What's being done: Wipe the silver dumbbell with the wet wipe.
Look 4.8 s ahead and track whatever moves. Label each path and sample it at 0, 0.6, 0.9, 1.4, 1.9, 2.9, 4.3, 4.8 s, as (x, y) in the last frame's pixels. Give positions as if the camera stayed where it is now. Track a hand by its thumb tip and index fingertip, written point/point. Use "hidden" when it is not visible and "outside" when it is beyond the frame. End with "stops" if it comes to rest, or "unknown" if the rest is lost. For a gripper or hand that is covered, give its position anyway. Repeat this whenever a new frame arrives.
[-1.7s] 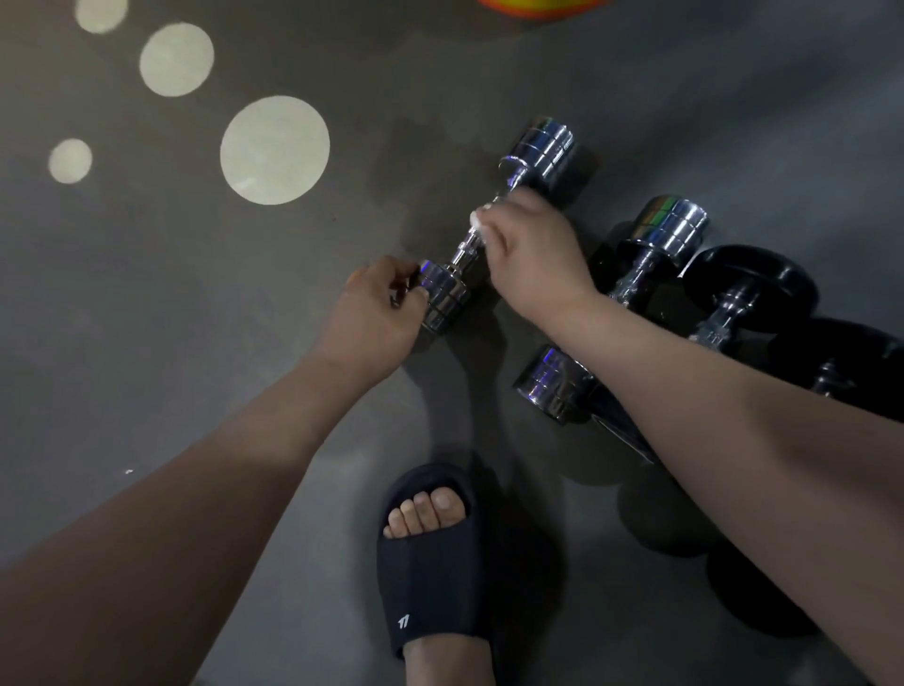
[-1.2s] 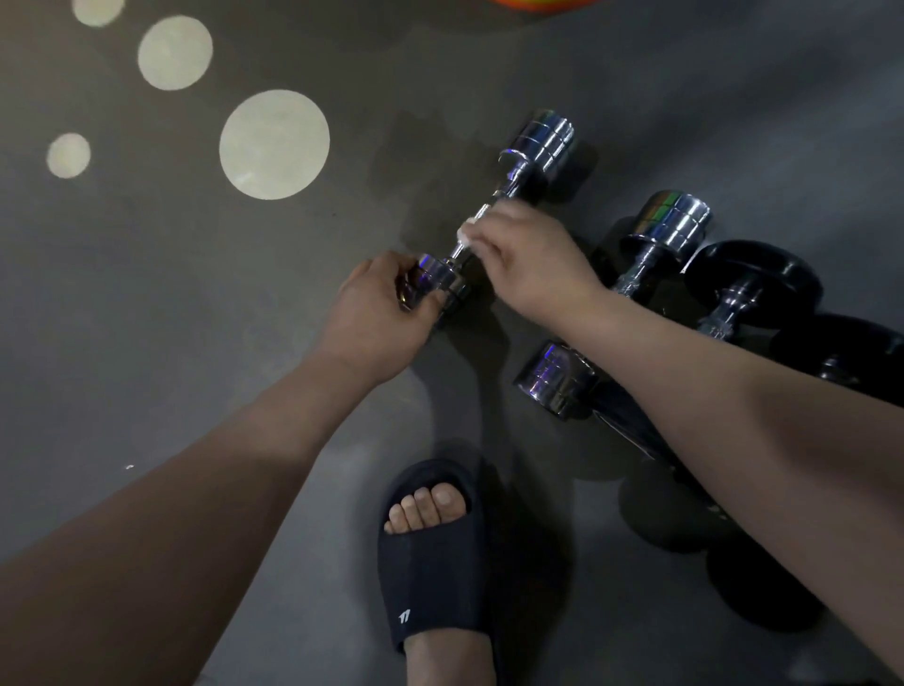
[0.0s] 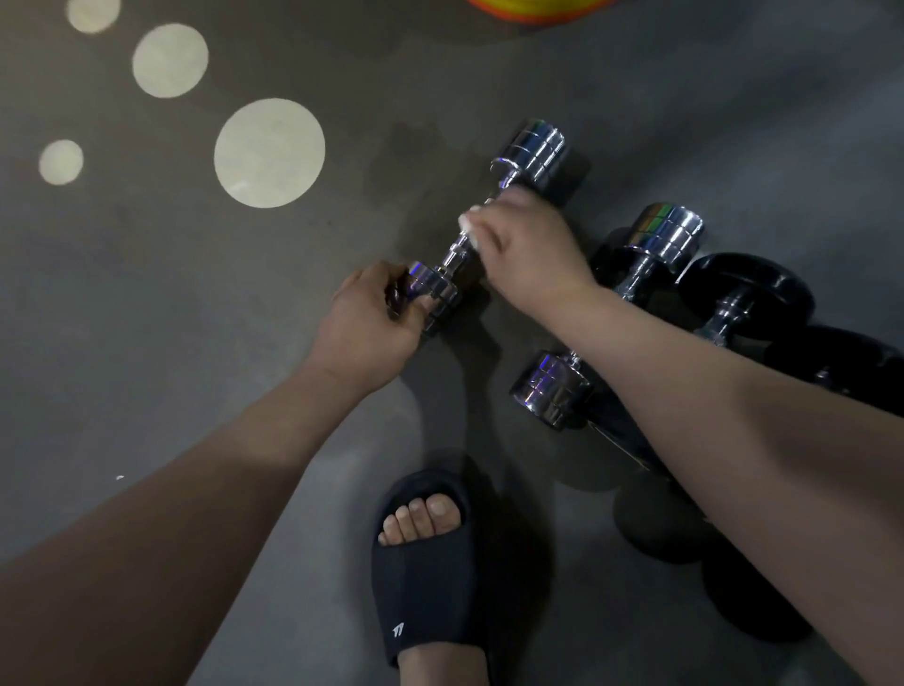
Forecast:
small silver dumbbell: (479, 226) (482, 224) (479, 225) (478, 224) (478, 221) (471, 222) (450, 204) (446, 204)
white wet wipe: (466, 225) (444, 257) (443, 255) (478, 210) (456, 230) (467, 213) (465, 177) (417, 231)
left hand: (423, 298)/(414, 278) (422, 298)/(410, 275) (420, 297)/(408, 276) (418, 295)/(408, 272) (413, 288)/(407, 270) (407, 284)/(392, 260) (387, 263)/(382, 254) (381, 261)/(369, 256)
right hand: (471, 224)/(473, 238) (452, 267)/(445, 271) (451, 267)/(444, 269) (486, 214)/(484, 228) (461, 240)/(458, 246) (473, 219)/(470, 231) (476, 178)/(477, 199) (428, 244)/(421, 246)

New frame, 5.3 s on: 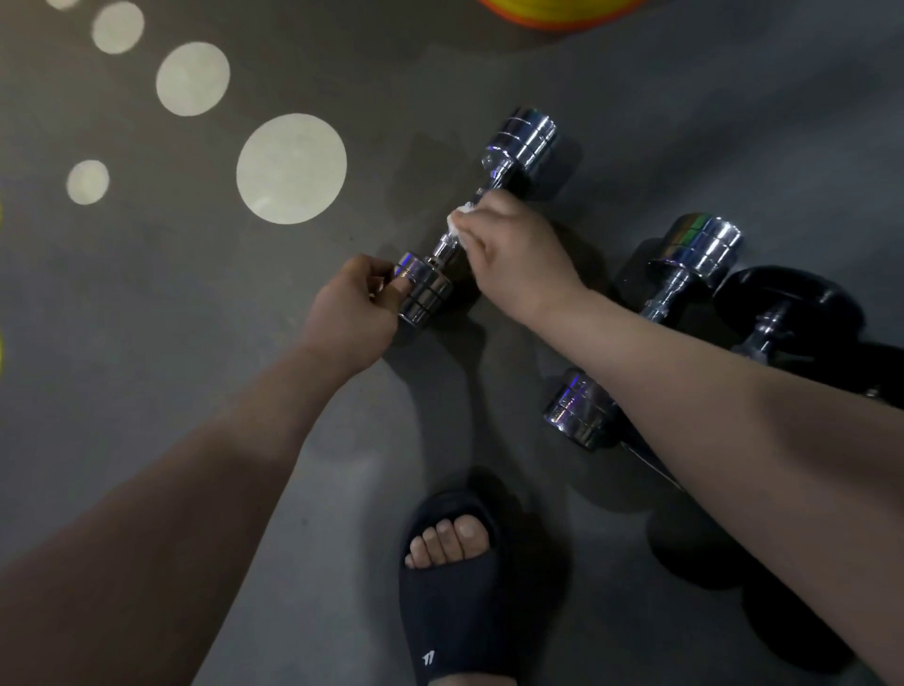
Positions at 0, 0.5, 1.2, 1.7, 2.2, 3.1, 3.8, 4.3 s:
small silver dumbbell: (470, 218) (468, 217) (466, 214) (459, 211) (450, 204) (443, 199) (435, 194) (442, 198)
white wet wipe: (458, 219) (470, 212) (465, 204) (435, 233) (442, 202) (424, 211) (438, 174) (433, 217)
left hand: (401, 274)/(393, 271) (397, 272)/(392, 269) (389, 268)/(388, 265) (393, 264)/(382, 271) (389, 275)/(374, 265) (369, 260)/(352, 244) (351, 247)/(351, 247) (367, 257)/(358, 256)
right hand: (462, 226)/(462, 232) (477, 209)/(481, 224) (474, 206)/(470, 214) (446, 242)/(439, 248) (451, 206)/(449, 216) (432, 222)/(425, 225) (445, 188)/(436, 188) (436, 209)/(430, 213)

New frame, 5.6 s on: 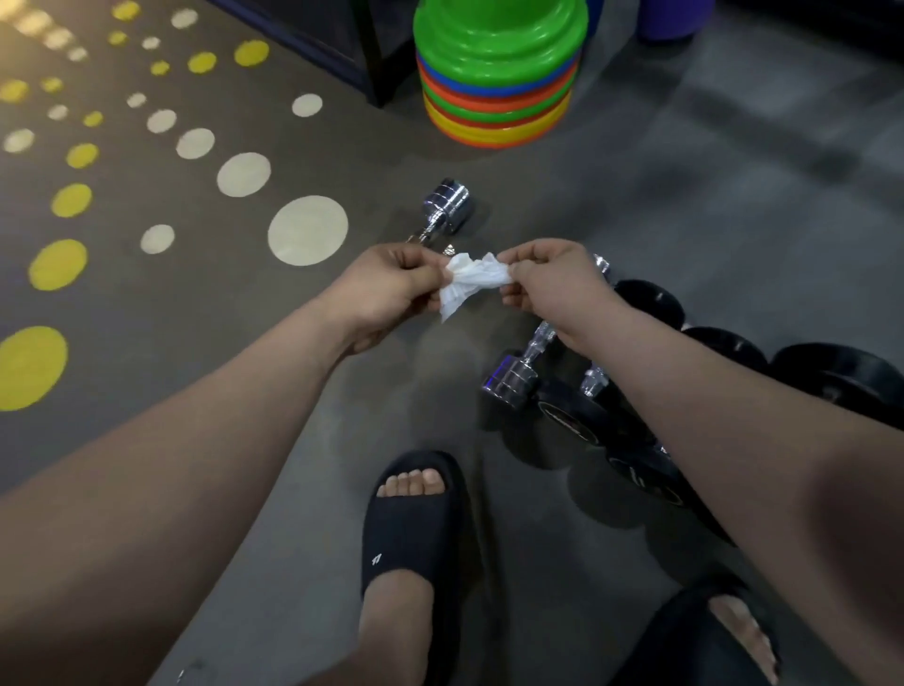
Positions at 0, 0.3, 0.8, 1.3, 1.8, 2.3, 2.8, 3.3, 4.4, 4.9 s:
white wet wipe: (472, 277) (409, 285) (429, 247) (419, 232) (420, 225) (400, 248) (404, 240) (411, 231) (405, 231) (412, 219)
left hand: (443, 280)/(453, 280) (398, 286)/(400, 282) (348, 254)/(353, 257) (375, 281)/(366, 268) (375, 282)/(370, 268) (375, 292)/(368, 270) (377, 293)/(366, 274) (378, 294)/(368, 273) (371, 286)/(365, 270) (358, 275)/(357, 260)
right hand: (512, 268)/(497, 266) (401, 280)/(411, 280) (443, 240)/(431, 233) (426, 233)/(422, 229) (429, 229)/(422, 219) (406, 250)/(402, 251) (412, 237)/(412, 244) (419, 227)/(423, 237) (408, 232)/(406, 233) (415, 219)/(408, 218)

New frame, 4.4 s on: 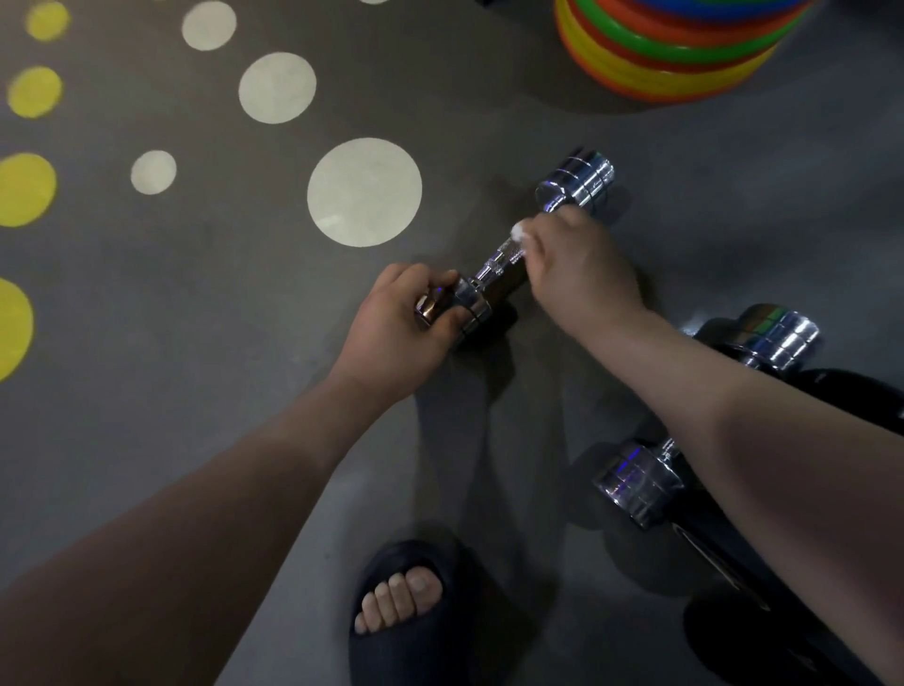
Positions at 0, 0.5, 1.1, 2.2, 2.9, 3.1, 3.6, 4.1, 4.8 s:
small silver dumbbell: (514, 245) (505, 237) (502, 230) (493, 224) (493, 227) (494, 226) (500, 230) (492, 226) (482, 210)
white wet wipe: (518, 232) (530, 213) (501, 226) (513, 202) (498, 209) (502, 206) (480, 234) (469, 234) (479, 209)
left hand: (458, 313)/(451, 285) (443, 295)/(441, 268) (437, 294)/(430, 259) (420, 280)/(411, 254) (426, 282)/(418, 254) (425, 281)/(419, 256) (437, 292)/(425, 261) (427, 281)/(413, 254) (424, 280)/(418, 261)
right hand: (524, 237)/(517, 233) (535, 216)/(523, 209) (514, 230)/(502, 233) (527, 212)/(515, 206) (509, 214)/(499, 218) (515, 202)/(503, 209) (490, 231)/(483, 239) (479, 232)/(472, 238) (495, 220)/(485, 222)

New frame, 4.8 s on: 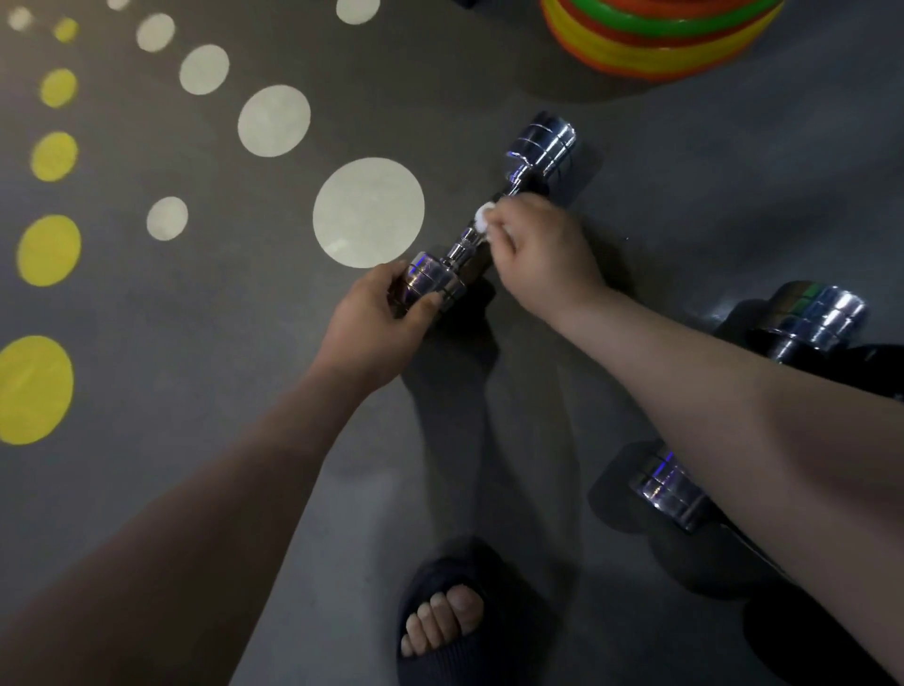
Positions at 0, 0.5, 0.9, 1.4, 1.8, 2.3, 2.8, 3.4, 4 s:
small silver dumbbell: (486, 219) (482, 220) (477, 215) (492, 224) (497, 230) (501, 232) (501, 233) (477, 215) (476, 213)
white wet wipe: (483, 218) (477, 211) (497, 194) (485, 220) (480, 240) (480, 244) (495, 226) (511, 218) (473, 243)
left hand: (435, 296)/(427, 278) (427, 293)/(419, 275) (413, 281)/(420, 267) (453, 311)/(422, 281) (457, 322)/(423, 289) (463, 326)/(427, 291) (465, 327)/(428, 292) (416, 286)/(404, 264) (406, 281)/(397, 262)
right hand: (500, 227)/(491, 230) (497, 209)/(492, 216) (509, 196)/(501, 202) (498, 228)/(490, 230) (495, 241)/(489, 244) (494, 247)/(485, 250) (510, 223)/(503, 231) (523, 214)/(522, 206) (481, 238)/(482, 249)

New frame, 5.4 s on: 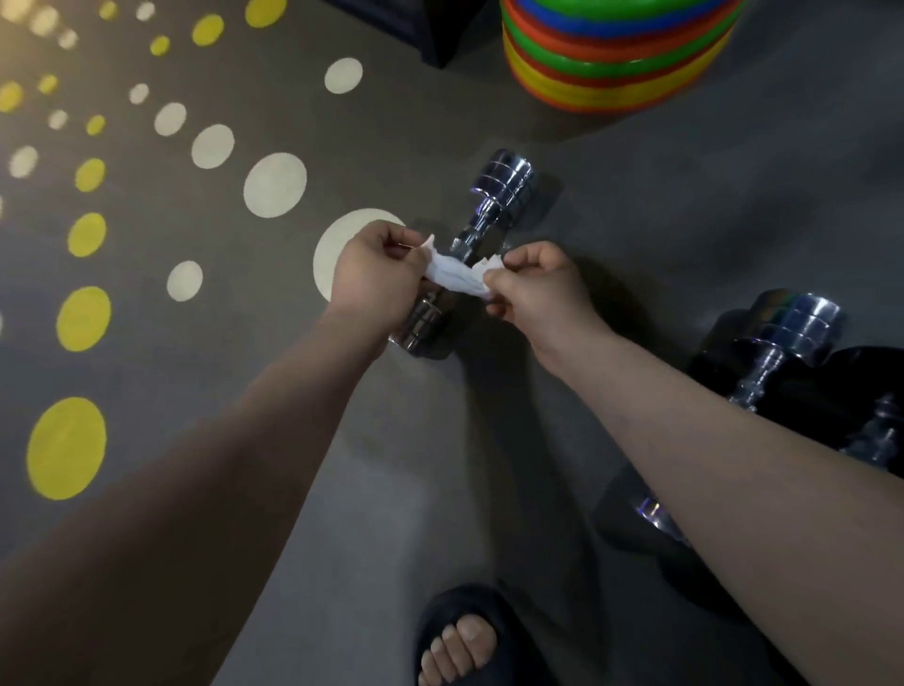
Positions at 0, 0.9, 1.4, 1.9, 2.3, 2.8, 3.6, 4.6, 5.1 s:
white wet wipe: (460, 273) (468, 252) (486, 240) (450, 279) (436, 283) (481, 226) (468, 251) (456, 246) (450, 254)
left hand: (427, 244)/(419, 249) (464, 238)/(442, 265) (488, 219)/(477, 243) (449, 278)/(434, 297) (435, 280)/(415, 290) (486, 217)/(469, 243) (456, 248)/(458, 245) (430, 240)/(450, 237) (427, 254)/(435, 243)
right hand: (488, 278)/(504, 266) (478, 269)/(487, 282) (495, 245)/(480, 250) (450, 276)/(453, 308) (445, 287)/(448, 306) (494, 233)/(485, 246) (473, 238)/(476, 243) (471, 235)/(473, 226) (464, 234)/(475, 241)

